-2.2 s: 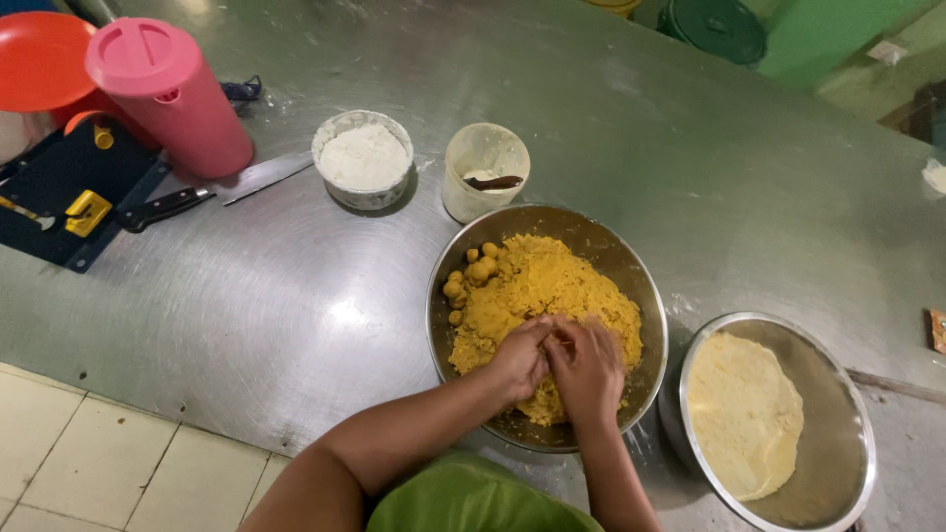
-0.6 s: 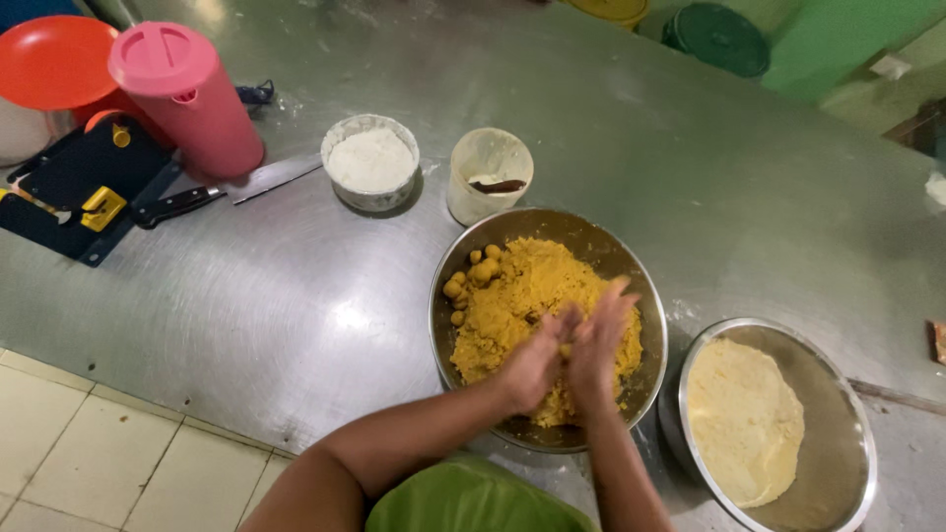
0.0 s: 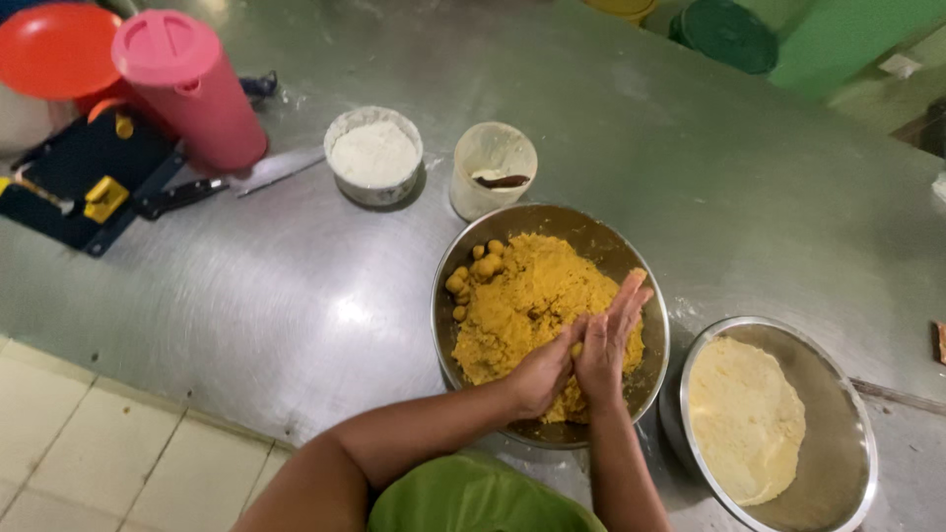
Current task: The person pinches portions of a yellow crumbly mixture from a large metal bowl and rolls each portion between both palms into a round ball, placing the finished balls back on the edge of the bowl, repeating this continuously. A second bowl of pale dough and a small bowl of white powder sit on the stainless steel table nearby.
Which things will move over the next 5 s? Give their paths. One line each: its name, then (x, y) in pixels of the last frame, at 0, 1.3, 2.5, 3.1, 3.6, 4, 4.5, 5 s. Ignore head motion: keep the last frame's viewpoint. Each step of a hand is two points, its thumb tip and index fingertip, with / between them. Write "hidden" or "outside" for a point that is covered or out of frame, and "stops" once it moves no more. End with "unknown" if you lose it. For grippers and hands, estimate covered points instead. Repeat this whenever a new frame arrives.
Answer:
small yellow dough ball: hidden hidden hidden hidden (564, 307) (536, 325) hidden hidden
left hand: (564, 313)/(587, 311) (535, 316)/(568, 309) (515, 315)/(529, 309) (506, 310)/(519, 305) (512, 303)/(532, 303) (537, 304)/(550, 296) (524, 290)/(567, 289) (544, 302)/(576, 301)
right hand: (589, 317)/(622, 281) (565, 318)/(598, 283) (598, 331)/(600, 322) (572, 321)/(574, 311) (583, 311)/(574, 301) (563, 323)/(559, 296) (560, 307)/(579, 267) (560, 306)/(590, 266)

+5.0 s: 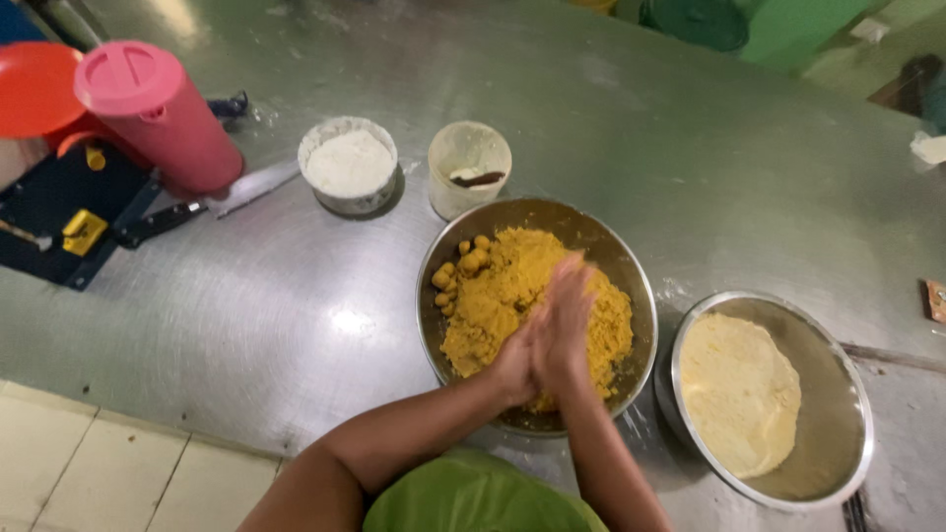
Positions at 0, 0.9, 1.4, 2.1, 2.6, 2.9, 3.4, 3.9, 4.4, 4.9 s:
left hand: (530, 296)/(563, 293) (543, 292)/(569, 286) (538, 292)/(569, 290) (526, 295)/(561, 294) (512, 309)/(543, 307) (467, 290)/(481, 281) (472, 296)/(473, 283) (512, 316)/(519, 299) (520, 294)/(530, 285) (532, 311)/(554, 310)
right hand: (545, 299)/(571, 256) (579, 307)/(598, 264) (557, 298)/(566, 257) (543, 302)/(572, 255) (520, 311)/(547, 265) (609, 285)/(626, 253) (566, 311)/(572, 287) (553, 302)/(550, 283) (549, 315)/(554, 301) (533, 314)/(555, 277)

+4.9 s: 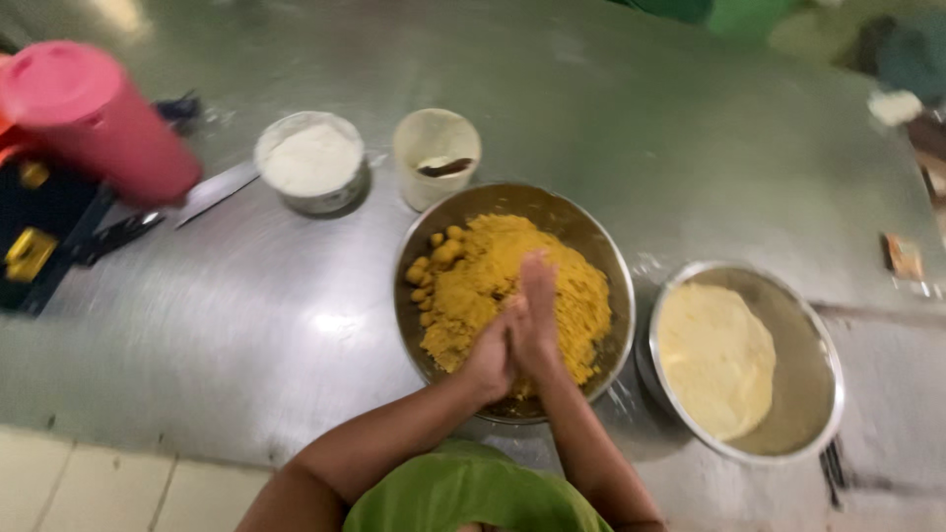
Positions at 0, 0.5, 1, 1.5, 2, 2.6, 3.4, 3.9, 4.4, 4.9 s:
small yellow dough ball: hidden hidden hidden hidden (528, 300) (553, 316) (527, 309) hidden hidden hidden
left hand: (510, 300)/(532, 297) (493, 285)/(513, 270) (477, 278)/(511, 272) (508, 282)/(536, 269) (504, 264)/(538, 256) (545, 284)/(572, 283) (510, 275)/(542, 279) (461, 271)/(459, 249) (506, 321)/(507, 307) (508, 314)/(510, 298)
right hand: (511, 304)/(530, 266) (499, 294)/(525, 250) (512, 277)/(546, 241) (537, 295)/(556, 254) (558, 272)/(564, 244) (573, 264)/(591, 226) (516, 321)/(529, 298) (576, 325)/(578, 305) (524, 293)/(518, 262) (533, 263)/(526, 253)

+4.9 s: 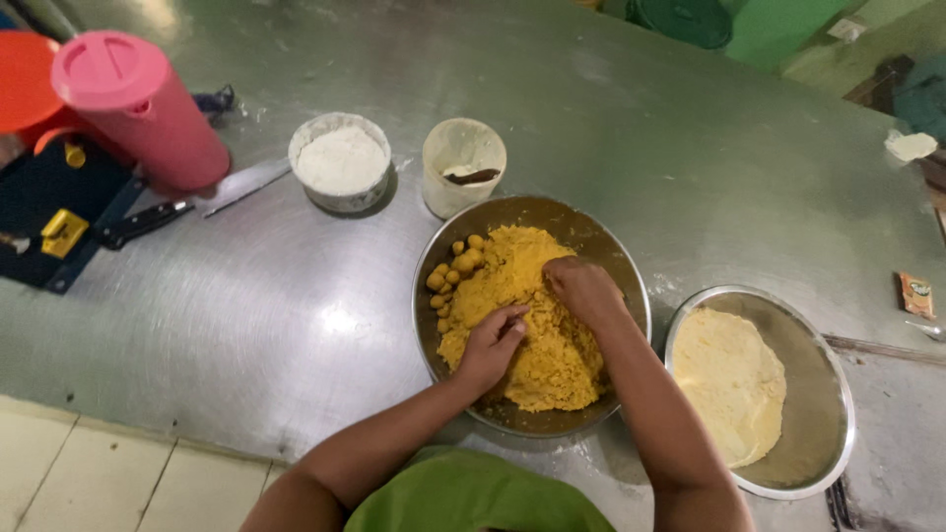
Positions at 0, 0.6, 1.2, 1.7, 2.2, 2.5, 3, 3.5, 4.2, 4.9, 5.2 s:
small yellow dough ball: hidden hidden hidden hidden (538, 325) (534, 299) (531, 310) (528, 321) (496, 307) (466, 294) hidden
left hand: (524, 326)/(526, 309) (524, 298)/(544, 298) (513, 288)/(549, 287) (507, 286)/(544, 285) (515, 300)/(547, 298) (496, 280)/(536, 278) (498, 283)/(534, 271) (516, 285)/(546, 283) (515, 285)/(551, 286) (477, 297)/(477, 259) (457, 300)/(474, 269)
right hand: (551, 277)/(545, 266) (528, 334)/(536, 324) (537, 292)/(547, 251) (576, 290)/(569, 270) (547, 294)/(579, 253) (536, 310)/(562, 265) (489, 340)/(514, 282) (556, 285)/(575, 242) (547, 298)/(563, 246) (548, 354)/(556, 333) (535, 394)/(537, 347)

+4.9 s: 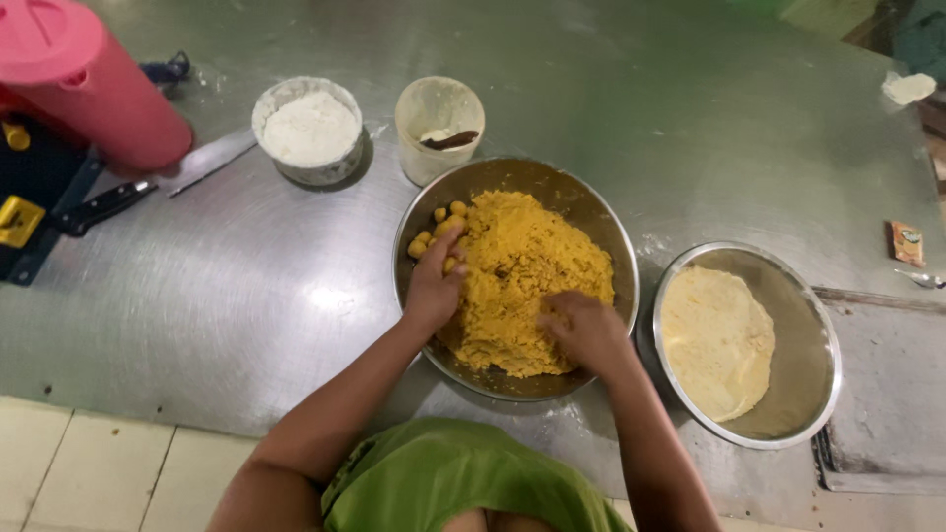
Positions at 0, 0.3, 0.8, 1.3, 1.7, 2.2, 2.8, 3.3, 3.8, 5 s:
left hand: (460, 267)/(458, 228) (441, 271)/(456, 239) (484, 287)/(491, 263) (480, 282)/(482, 265) (478, 275)/(479, 258) (486, 269)/(499, 259) (500, 263)/(524, 258) (485, 256)/(522, 254) (495, 258)/(523, 247) (491, 248)/(526, 241)
right hand: (535, 321)/(542, 300) (523, 362)/(524, 315) (521, 355)/(510, 333) (515, 353)/(506, 337) (511, 350)/(503, 337) (508, 296)/(508, 284) (501, 260)/(507, 228) (499, 270)/(511, 224) (502, 281)/(513, 233) (517, 272)/(527, 223)

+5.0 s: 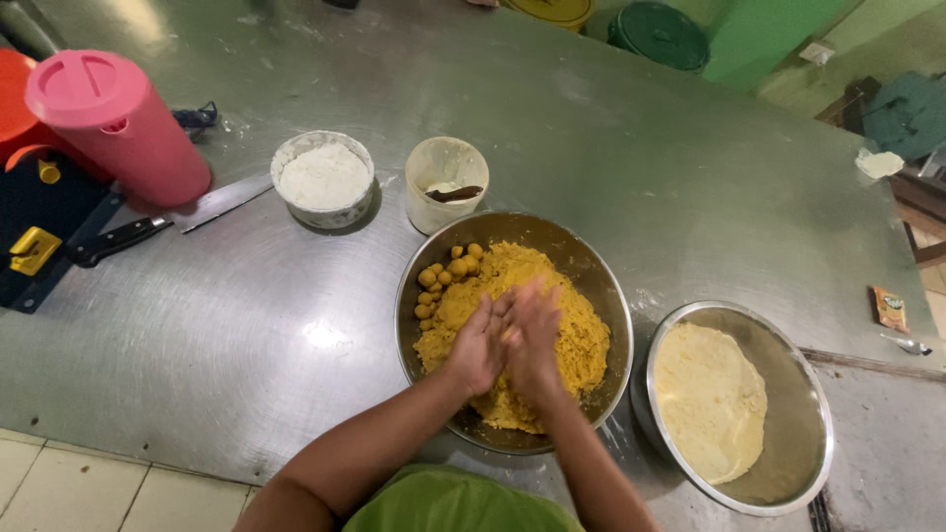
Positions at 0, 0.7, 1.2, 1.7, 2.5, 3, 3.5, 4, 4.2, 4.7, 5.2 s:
left hand: (491, 300)/(525, 295) (481, 306)/(496, 311) (467, 309)/(469, 288) (502, 349)/(508, 340) (503, 304)/(523, 302) (512, 317)/(531, 312) (491, 311)/(528, 305) (503, 314)/(538, 313) (502, 319)/(536, 316) (442, 276)/(457, 268) (462, 297)/(464, 281)
right hand: (515, 324)/(526, 278) (550, 289)/(565, 248) (541, 330)/(538, 314) (525, 314)/(513, 302) (510, 336)/(506, 312) (510, 327)/(522, 282) (540, 330)/(539, 294) (551, 316)/(575, 280) (525, 324)/(547, 285) (532, 362)/(539, 335) (472, 404)/(455, 375)

